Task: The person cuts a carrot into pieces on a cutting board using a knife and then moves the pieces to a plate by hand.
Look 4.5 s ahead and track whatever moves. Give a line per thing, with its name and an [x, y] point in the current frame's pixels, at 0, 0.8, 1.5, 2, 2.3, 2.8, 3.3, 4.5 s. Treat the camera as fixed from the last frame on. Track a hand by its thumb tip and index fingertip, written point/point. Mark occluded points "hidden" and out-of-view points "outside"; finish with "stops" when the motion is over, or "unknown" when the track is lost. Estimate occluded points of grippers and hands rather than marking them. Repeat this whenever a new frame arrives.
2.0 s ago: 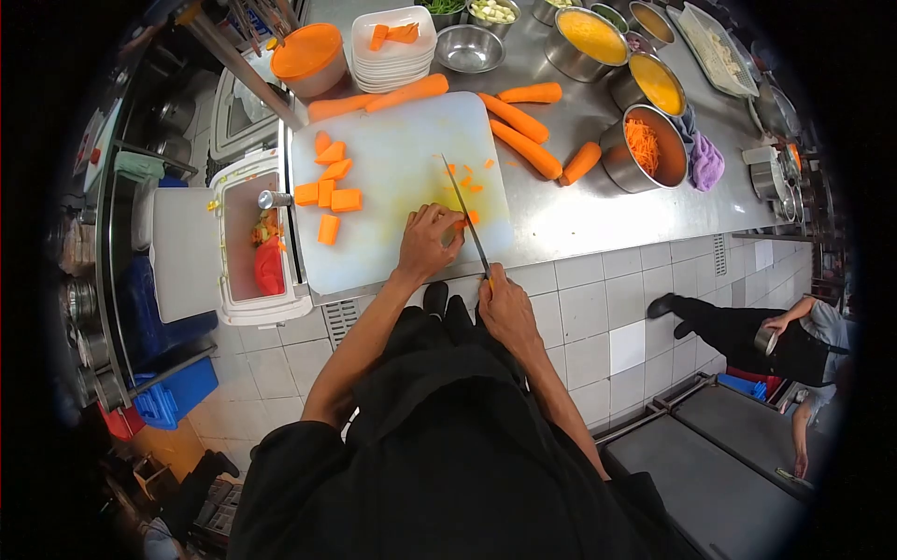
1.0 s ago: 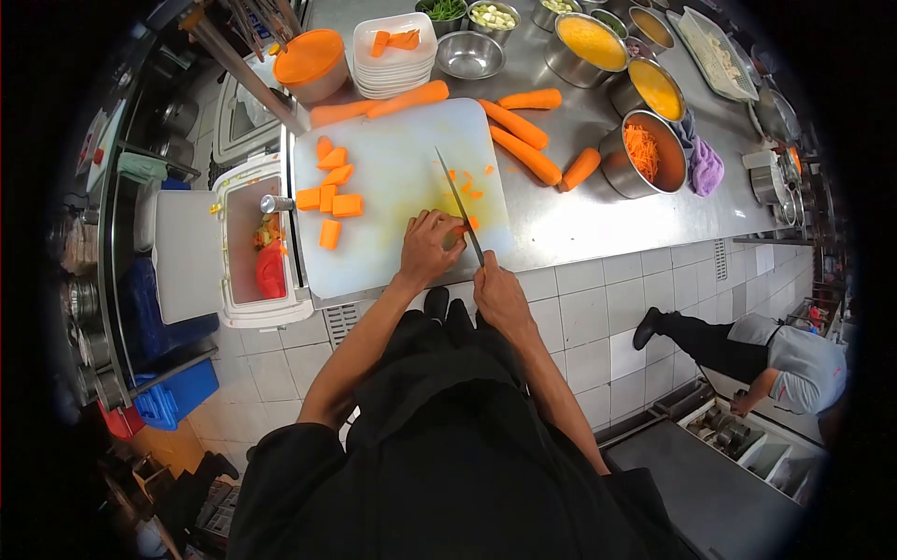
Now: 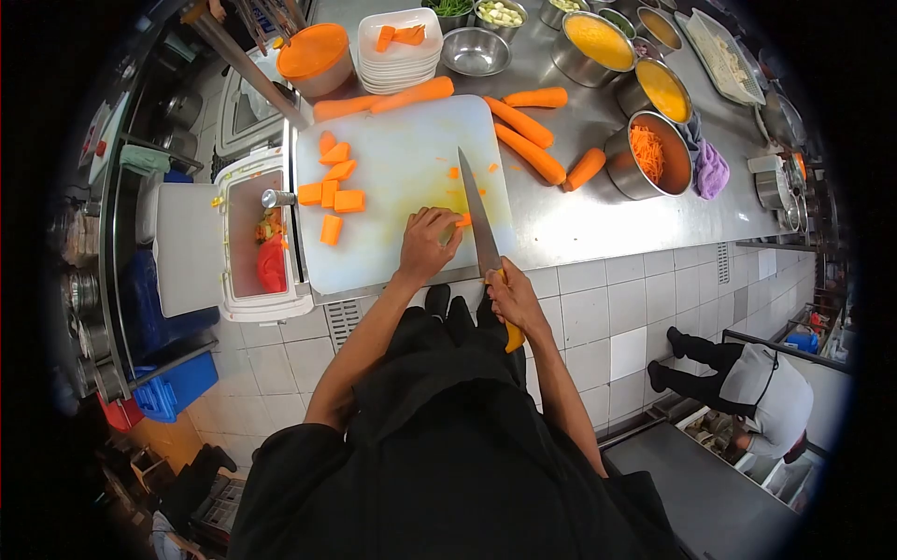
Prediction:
yellow-handled knife: [485, 241] [485, 236] [485, 236] [508, 242] [498, 241] [481, 242] [482, 243] [491, 228]
left hand: [458, 228]/[460, 219] [460, 229]/[461, 219] [460, 227]/[460, 217] [452, 216]/[477, 208] [467, 233]/[466, 210] [459, 233]/[456, 217] [460, 233]/[455, 219] [477, 205]/[467, 173]
right hand: [489, 274]/[489, 279] [493, 260]/[491, 266] [491, 261]/[491, 266] [508, 268]/[507, 271] [498, 270]/[496, 274] [483, 271]/[482, 278] [484, 271]/[485, 277] [488, 251]/[490, 257]

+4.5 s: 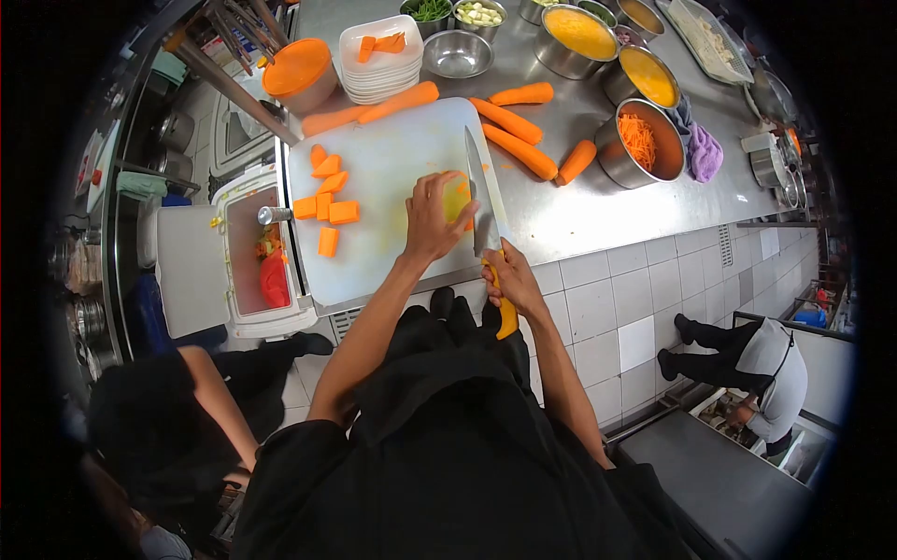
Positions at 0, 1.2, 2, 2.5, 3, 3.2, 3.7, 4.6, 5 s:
yellow-handled knife: [485, 228] [501, 243] [490, 238] [474, 252] [466, 265] [473, 277] [497, 248] [469, 259] [468, 260]
carrot piece: [467, 223] [418, 149] [383, 55] stops
carrot piece: [332, 182] [332, 182] [332, 182] [332, 182] [332, 182] [332, 185] [389, 188] [447, 237] [446, 236]
left hand: [470, 207]/[457, 175] [435, 173]/[416, 135] [669, 490]/[696, 462] outside [397, 192]/[381, 177] [324, 194]/[308, 185] [392, 196]/[383, 183] [448, 230]/[433, 238] [450, 229]/[432, 238]
right hand: [484, 251]/[486, 257] [499, 271]/[501, 280] [495, 274]/[495, 282] [480, 287]/[480, 294] [478, 299]/[488, 298] [489, 304]/[498, 310] [502, 283]/[506, 291] [475, 291]/[480, 299] [475, 292]/[479, 300]

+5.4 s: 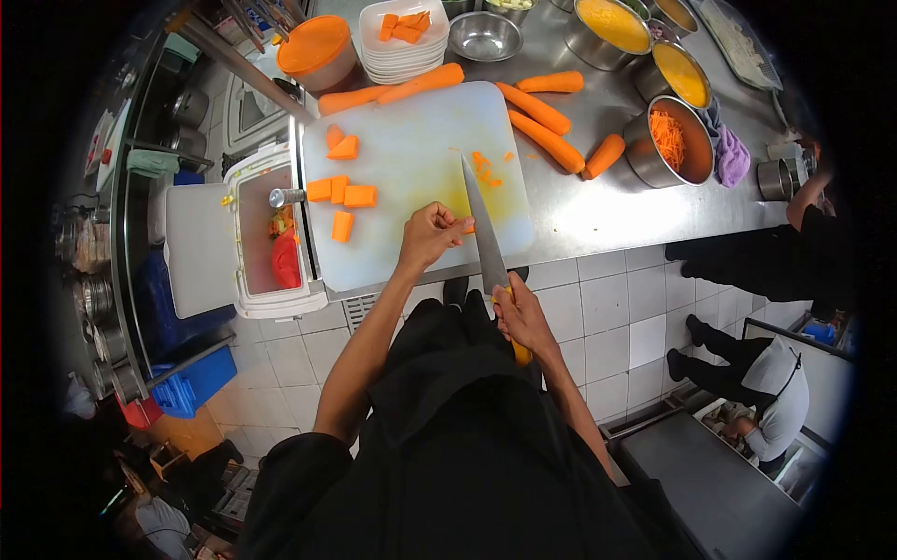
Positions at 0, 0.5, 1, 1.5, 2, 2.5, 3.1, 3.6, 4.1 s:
right hand: [496, 288]/[499, 297] [490, 285]/[496, 292] [483, 269]/[489, 277] [499, 277]/[499, 286] [493, 275]/[494, 284] [487, 268]/[485, 274] [485, 264]/[484, 270] [493, 279]/[495, 285] [492, 287]/[496, 292]

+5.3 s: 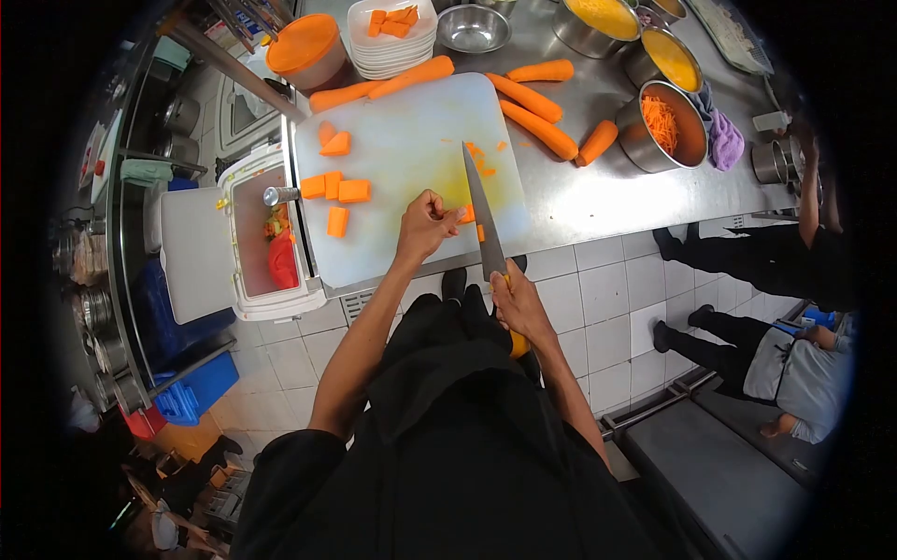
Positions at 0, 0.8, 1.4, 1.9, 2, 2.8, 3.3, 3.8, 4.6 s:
yellow-handled knife: [489, 245] [484, 237] [513, 237] [515, 235] [515, 237] [495, 249] [494, 252] [490, 247] [498, 247]
left hand: [463, 209]/[438, 214] [463, 208]/[438, 212] [478, 216]/[471, 194] [477, 212]/[467, 202] [480, 210]/[469, 203] [465, 224]/[457, 203] stops
right hand: [494, 274]/[495, 282] [487, 266]/[485, 270] [513, 265]/[518, 276] [513, 265]/[517, 276] [514, 265]/[517, 276] [502, 279]/[508, 279] [501, 281]/[508, 283] [496, 274]/[501, 273] [503, 274]/[505, 282]

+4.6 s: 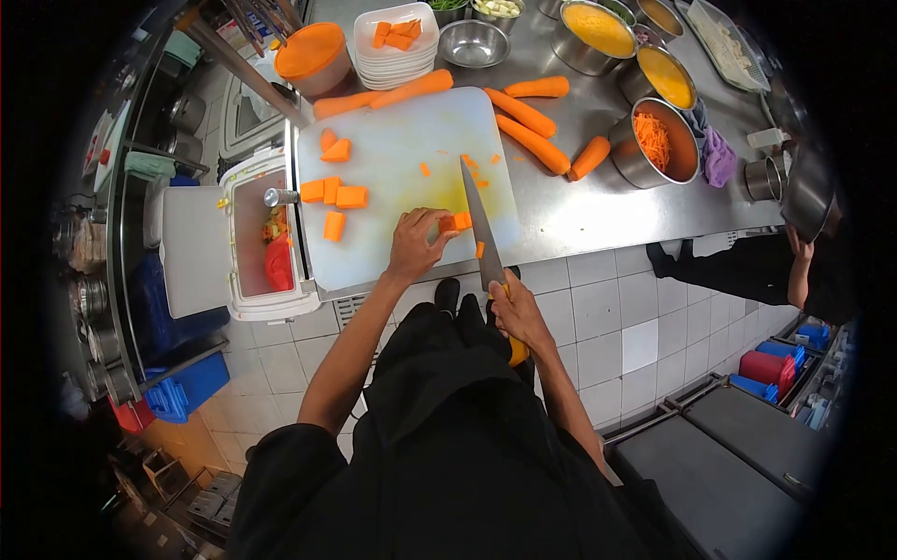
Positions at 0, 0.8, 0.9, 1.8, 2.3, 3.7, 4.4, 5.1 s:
yellow-handled knife: [488, 256] [483, 242] [483, 242] [483, 231] [505, 223] [498, 230] [504, 240] [495, 285]
carrot piece: [455, 221] [454, 221] [454, 221] [454, 220] [461, 219] [455, 220] [449, 195] [435, 193]
left hand: [456, 234]/[447, 215] [455, 231]/[447, 213] [456, 232]/[448, 214] [453, 231]/[446, 213] [471, 229]/[466, 208] [463, 230]/[453, 204] [452, 210]/[454, 186] [443, 218]/[443, 172]
right hand: [492, 282]/[494, 290] [485, 266]/[488, 274] [485, 265]/[489, 274] [484, 253]/[483, 259] [506, 248]/[507, 258] [496, 255]/[494, 260] [504, 269]/[512, 278] [504, 310]/[509, 320]

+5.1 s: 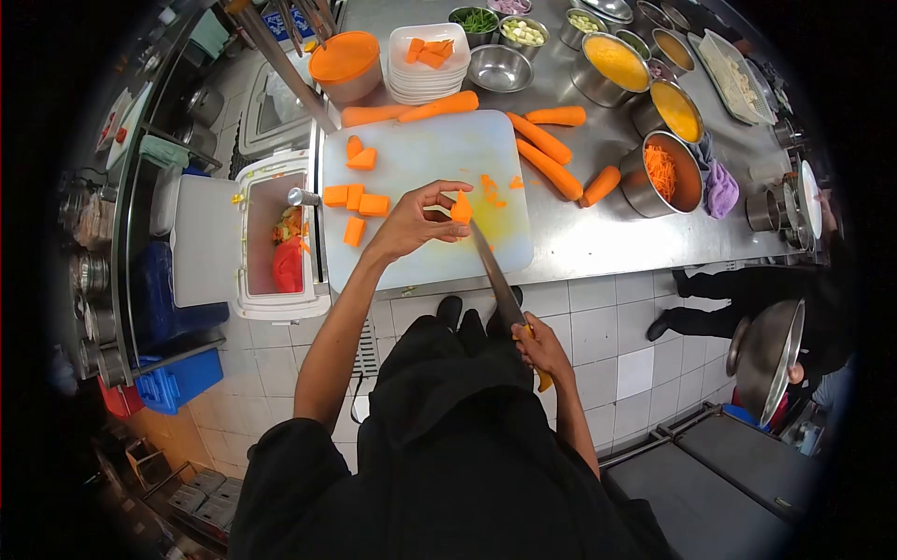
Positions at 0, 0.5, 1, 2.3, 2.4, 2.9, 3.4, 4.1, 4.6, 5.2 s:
yellow-handled knife: [506, 301] [519, 265] [483, 262] [472, 253] [471, 251] [469, 249] [480, 247] [474, 245] stops
carrot piece: [461, 209] [466, 228] [454, 232] stops
left hand: [467, 233]/[470, 189] [464, 242]/[465, 216] [447, 225]/[441, 226] [459, 226]/[442, 235] stops
right hand: [514, 326]/[518, 335] [519, 299]/[521, 309] [484, 291]/[485, 298] [473, 279]/[476, 287] [471, 275]/[477, 283] [469, 271]/[474, 283] [482, 270]/[483, 281] [472, 265]/[474, 274] [472, 264]/[471, 269] [469, 262]/[468, 268]

